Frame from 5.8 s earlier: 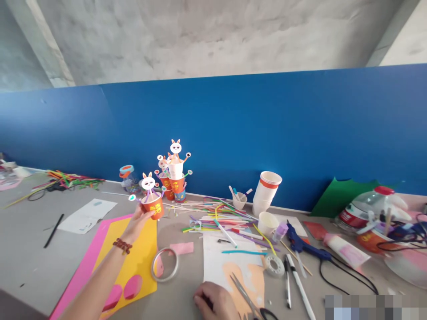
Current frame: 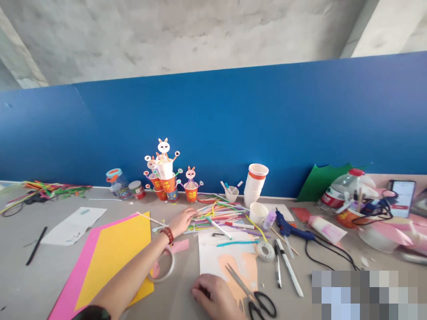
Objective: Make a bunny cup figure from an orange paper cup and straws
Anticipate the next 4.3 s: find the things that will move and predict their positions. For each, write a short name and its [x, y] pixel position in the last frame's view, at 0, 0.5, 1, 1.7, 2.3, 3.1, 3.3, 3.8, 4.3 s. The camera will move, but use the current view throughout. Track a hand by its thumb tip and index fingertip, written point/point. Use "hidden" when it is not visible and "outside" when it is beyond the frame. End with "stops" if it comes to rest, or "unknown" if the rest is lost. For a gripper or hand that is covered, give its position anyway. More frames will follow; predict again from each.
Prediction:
white paper scrap: hidden hidden hidden hidden [159, 248] [214, 310] [188, 281] [172, 318] hidden
left hand: [194, 216]/[199, 213] [164, 216]/[168, 216] [165, 231]/[165, 225] [158, 233]/[159, 236] [158, 235]/[159, 239] [213, 298]/[214, 305] [199, 265]/[195, 271] [166, 306]/[181, 299] outside
right hand: [199, 292]/[193, 297] [199, 294]/[193, 299] [198, 292]/[194, 299] [197, 293]/[194, 300] [196, 291]/[193, 299] [213, 259]/[211, 266] [217, 256]/[213, 267] [208, 266]/[208, 280] [205, 272]/[205, 285]

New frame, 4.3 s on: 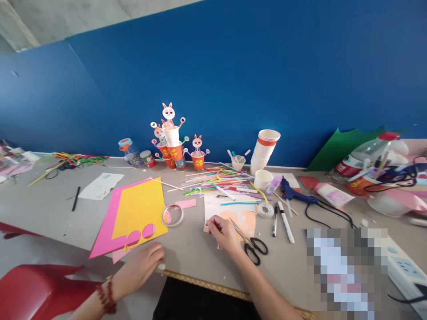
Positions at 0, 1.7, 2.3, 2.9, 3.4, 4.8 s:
black-handled scissors: [248, 242] [248, 242] [245, 238] [249, 252] [250, 255] [249, 244]
left hand: [155, 263]/[158, 268] [229, 240]/[238, 224] [244, 219]/[243, 218] [251, 231]/[250, 230] [260, 234]/[260, 235] unknown
right hand: [209, 221]/[209, 230] [212, 235]/[207, 227] [247, 246]/[241, 236] [248, 254]/[241, 245] [248, 253]/[240, 245] [256, 254]/[247, 241]

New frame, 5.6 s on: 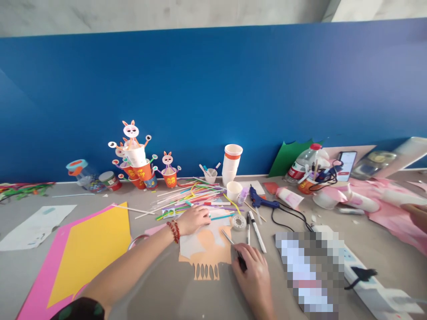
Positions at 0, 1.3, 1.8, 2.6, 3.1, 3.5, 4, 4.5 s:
black-handled scissors: [238, 253] [237, 251] [235, 252] [244, 261] stops
left hand: [207, 224]/[208, 224] [135, 272]/[140, 274] [156, 273]/[165, 268] [201, 272]/[213, 248] [161, 203]/[164, 202] [163, 200]/[166, 202] [163, 205]/[165, 207] [184, 200]/[185, 202]
right hand: [240, 259]/[234, 249] [236, 254]/[234, 249] [235, 256]/[234, 248] [206, 247]/[200, 239] [207, 241]/[201, 233] [207, 241]/[202, 235] [207, 240]/[202, 238] [206, 240]/[202, 239]

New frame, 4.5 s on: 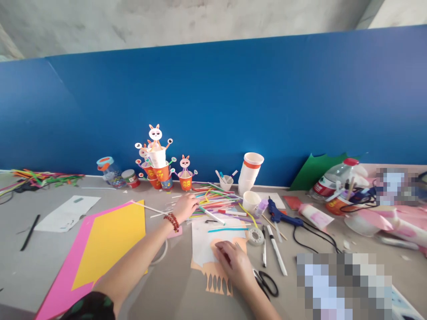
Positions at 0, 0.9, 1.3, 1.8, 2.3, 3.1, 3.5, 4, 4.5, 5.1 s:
white straw: hidden [223, 231] [211, 240] [208, 257] [206, 264] [204, 277] [210, 278] [210, 298] [207, 314] [216, 275]
left hand: [198, 205]/[199, 207] [208, 216]/[210, 217] [203, 241]/[205, 234] [201, 257]/[198, 260] [197, 273]/[198, 266] [197, 277]/[192, 276] [188, 271]/[173, 272] [173, 299]/[161, 295] [172, 306]/[154, 306] [193, 272]/[201, 259]
right hand: [220, 249]/[216, 248] [229, 247]/[222, 237] [227, 247]/[219, 244] [219, 260]/[219, 263] [216, 269]/[223, 276] [216, 281]/[224, 290] [236, 286]/[249, 296] outside outside [227, 277]/[242, 302]

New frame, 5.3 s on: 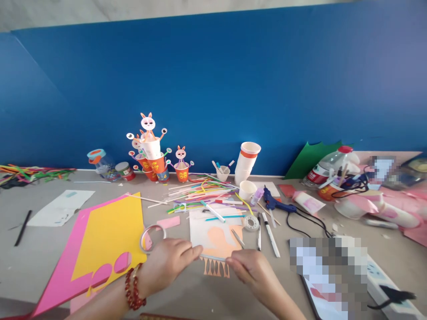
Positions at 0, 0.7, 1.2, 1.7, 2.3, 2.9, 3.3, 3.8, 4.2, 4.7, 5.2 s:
white straw: [213, 258] [208, 241] [185, 236] [189, 238] [188, 238] [186, 229] [176, 224] [168, 227] [189, 235] [191, 240] [188, 242]
pair of red straws: hidden hidden hidden [205, 178] [209, 173] [208, 242] [201, 227] [192, 254] [196, 255] [197, 262] [198, 256]
left hand: [194, 254]/[202, 250] [207, 242]/[209, 251] [192, 211]/[189, 221] [196, 214]/[193, 222] [192, 213]/[192, 219] [200, 213]/[198, 216] [183, 206]/[182, 210] [179, 213]/[187, 223] [208, 236]/[204, 244] [211, 238]/[204, 245] [207, 232]/[203, 241]
right hand: [230, 254]/[243, 277] [233, 230]/[237, 252] [212, 196]/[209, 197] [210, 188]/[210, 183] [205, 178]/[206, 180] [195, 226]/[197, 231] [209, 246]/[207, 232] [211, 241]/[210, 244] [211, 232]/[213, 228] [211, 235]/[211, 225] [216, 230]/[213, 219]

